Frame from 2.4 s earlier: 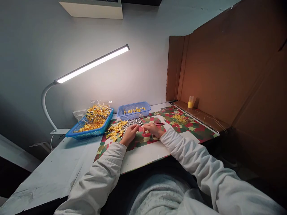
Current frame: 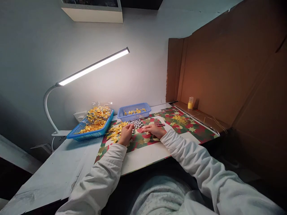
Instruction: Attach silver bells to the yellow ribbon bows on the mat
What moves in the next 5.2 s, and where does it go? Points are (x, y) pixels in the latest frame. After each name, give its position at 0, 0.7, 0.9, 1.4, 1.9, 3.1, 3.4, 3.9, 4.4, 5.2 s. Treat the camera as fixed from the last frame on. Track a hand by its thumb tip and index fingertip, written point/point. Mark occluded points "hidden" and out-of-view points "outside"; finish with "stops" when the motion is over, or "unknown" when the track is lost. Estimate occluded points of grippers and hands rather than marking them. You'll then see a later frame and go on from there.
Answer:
small thread snips: (160, 125) (160, 125) (160, 125) (160, 125) hidden (142, 127) (142, 127) (151, 125) hidden hidden
yellow ribbon bow with bell: (133, 125) (133, 125) (134, 126) (143, 129) (138, 127) (137, 125) (137, 125) (132, 120) hidden hidden
needle with yellow thread: (142, 129) (145, 126) (147, 124) (144, 125) (152, 121) hidden hidden hidden hidden (151, 118)
left hand: (133, 124)/(133, 130) (134, 124)/(133, 129) (136, 126)/(134, 132) (145, 129)/(145, 132) (141, 126)/(139, 131) (138, 124)/(139, 127) (139, 124)/(139, 128) (132, 118)/(133, 122) (164, 139)/(164, 143) (127, 132)/(122, 133)
right hand: (142, 131)/(142, 133) (145, 128)/(145, 130) (147, 125)/(147, 128) (144, 129)/(143, 130) (152, 123)/(150, 123) (142, 125)/(144, 130) (142, 126)/(144, 130) (151, 124)/(152, 126) (142, 125)/(144, 129) (150, 117)/(152, 118)

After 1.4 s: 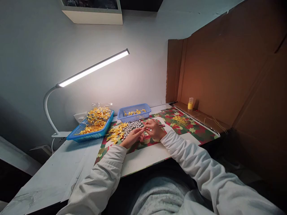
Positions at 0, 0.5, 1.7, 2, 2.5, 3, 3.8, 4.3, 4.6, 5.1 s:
small thread snips: (162, 125) hidden (142, 128) (143, 128) (151, 125) hidden hidden hidden hidden hidden
yellow ribbon bow with bell: (143, 130) (139, 128) (137, 126) (138, 126) (132, 121) hidden hidden hidden hidden hidden
yellow ribbon bow: hidden hidden hidden hidden hidden hidden (122, 129) (131, 123) (141, 121) (141, 124)
needle with yellow thread: (144, 125) (152, 121) hidden hidden hidden hidden (151, 119) (149, 120) (147, 120) (146, 122)
left hand: (145, 130)/(145, 133) (141, 127)/(139, 132) (138, 125)/(139, 128) (139, 125)/(139, 129) (132, 119)/(133, 122) (165, 140)/(165, 144) (127, 133)/(122, 134) (132, 124)/(132, 124) (141, 121)/(140, 120) (141, 125)/(141, 124)
right hand: (144, 129)/(143, 131) (152, 123)/(151, 124) (142, 126)/(144, 130) (142, 127)/(144, 131) (152, 125)/(152, 127) (142, 126)/(144, 130) (150, 118)/(152, 119) (149, 120)/(150, 121) (148, 120)/(149, 122) (146, 122)/(148, 123)

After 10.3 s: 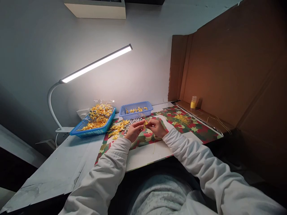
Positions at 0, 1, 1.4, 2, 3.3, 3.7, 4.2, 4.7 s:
yellow ribbon bow: (146, 122) (146, 122) (147, 124) (149, 130) (144, 130) (141, 130) stops
needle with yellow thread: (148, 122) (148, 120) (148, 120) (158, 103) hidden (144, 115) (141, 124) (140, 123)
left hand: (145, 126)/(144, 122) (146, 126)/(144, 121) (147, 128)/(147, 122) (148, 134)/(150, 128) (142, 130)/(146, 128) (129, 128)/(130, 125) (136, 127)/(136, 128) (138, 122)/(137, 122)
right hand: (145, 126)/(147, 127) (147, 123)/(146, 120) (146, 125)/(144, 126) (162, 97)/(161, 99) unknown

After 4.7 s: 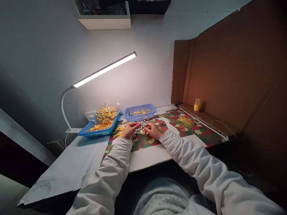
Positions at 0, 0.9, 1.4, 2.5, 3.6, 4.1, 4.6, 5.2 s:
yellow ribbon bow: (144, 132) (144, 132) (147, 133) (151, 132) (149, 131) (147, 129) (145, 127) (148, 125)
needle with yellow thread: (144, 125) (144, 123) (147, 118) (143, 102) (165, 105) (150, 122) (149, 124) (151, 122)
small silver bell: (141, 124) (143, 123) (144, 131) (149, 131) (148, 128) (146, 126) hidden hidden
left hand: (141, 124)/(141, 124) (143, 125)/(142, 126) (144, 133)/(144, 132) (151, 136)/(151, 130) (150, 129)/(148, 130) (148, 127)/(147, 128) (145, 124)/(146, 126) (148, 126)/(145, 132)
right hand: (144, 128)/(145, 129) (143, 126)/(144, 127) (147, 117)/(146, 118) (143, 102)/(144, 104) (162, 106)/(163, 109) (150, 124)/(150, 125) (148, 125)/(147, 126) (151, 124)/(155, 129)

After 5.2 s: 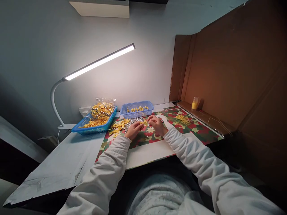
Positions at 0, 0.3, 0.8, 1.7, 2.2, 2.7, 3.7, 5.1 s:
right hand: (149, 122)/(152, 127) (148, 123)/(151, 128) (147, 124)/(151, 128) (146, 126)/(149, 130) (146, 125)/(147, 129) (146, 123)/(147, 126) stops

